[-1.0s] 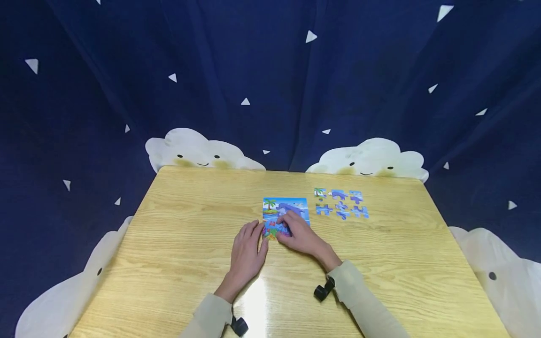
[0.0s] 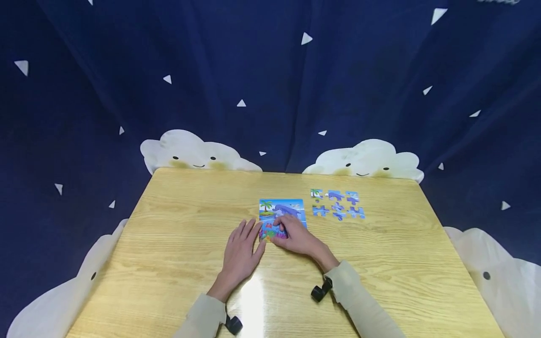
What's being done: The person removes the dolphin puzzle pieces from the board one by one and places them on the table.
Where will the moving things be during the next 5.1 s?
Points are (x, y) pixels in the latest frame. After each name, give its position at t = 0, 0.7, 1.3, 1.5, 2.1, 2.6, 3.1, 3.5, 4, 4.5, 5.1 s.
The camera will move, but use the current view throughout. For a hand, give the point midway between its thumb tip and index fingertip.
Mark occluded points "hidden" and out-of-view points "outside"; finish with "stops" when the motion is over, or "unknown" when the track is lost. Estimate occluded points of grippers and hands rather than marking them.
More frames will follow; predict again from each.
puzzle piece with green seaweed and red fish: (268, 233) (268, 232) (268, 231) (269, 231) (268, 230) (268, 230) (267, 232) (268, 233) (269, 233) (279, 232) (311, 229)
right hand: (275, 233) (275, 232) (275, 231) (275, 232) (275, 233) (276, 233) (274, 234) (274, 237) (276, 236) (286, 235) (315, 231)

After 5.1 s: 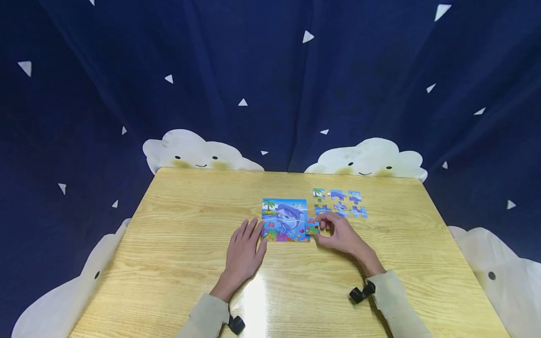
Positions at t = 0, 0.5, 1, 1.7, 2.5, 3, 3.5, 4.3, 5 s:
right hand: (318, 230) (328, 231) (329, 231) (329, 230) (299, 229) (287, 234) (287, 233) (286, 235) (289, 237)

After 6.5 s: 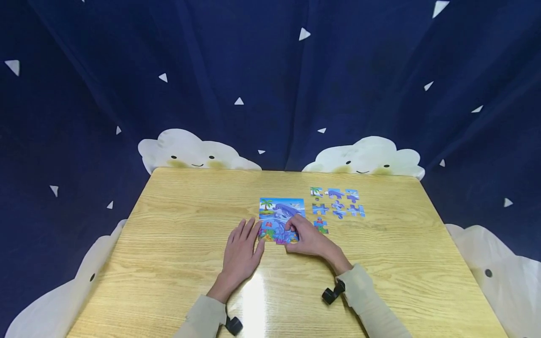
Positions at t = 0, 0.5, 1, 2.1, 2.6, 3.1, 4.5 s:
puzzle piece with pink coral: (283, 238) (285, 237) (293, 235) (332, 231) (344, 230) stops
right hand: (289, 239) (290, 237) (298, 236) (337, 232) (350, 232) (349, 230) (348, 227)

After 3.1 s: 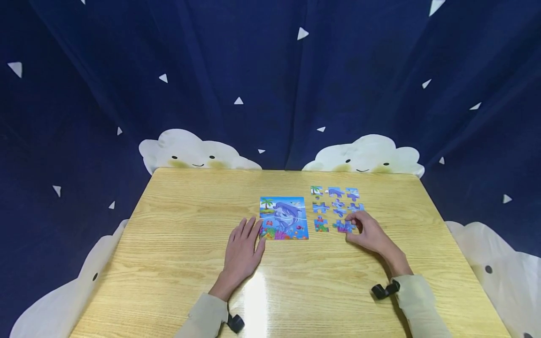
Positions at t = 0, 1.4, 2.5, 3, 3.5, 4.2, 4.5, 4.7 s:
blue puzzle piece with red fish: (300, 232) (300, 232) (300, 232) (297, 231) (291, 231) stops
right hand: (349, 228) (348, 225) (299, 231) (293, 230) (287, 224) (288, 228) stops

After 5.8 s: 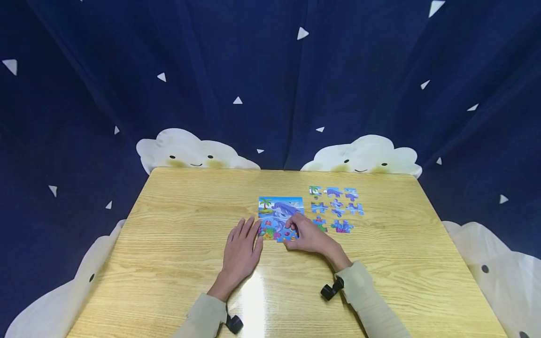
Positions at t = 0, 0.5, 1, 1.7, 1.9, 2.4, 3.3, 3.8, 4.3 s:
blue puzzle piece with red fish: (287, 235) (287, 236) (287, 236) (288, 236) (291, 234) (309, 230) (351, 225) (359, 225) (361, 227)
right hand: (288, 236) (289, 237) (290, 237) (291, 236) (293, 235) (314, 231) (356, 228) (363, 227) (364, 229)

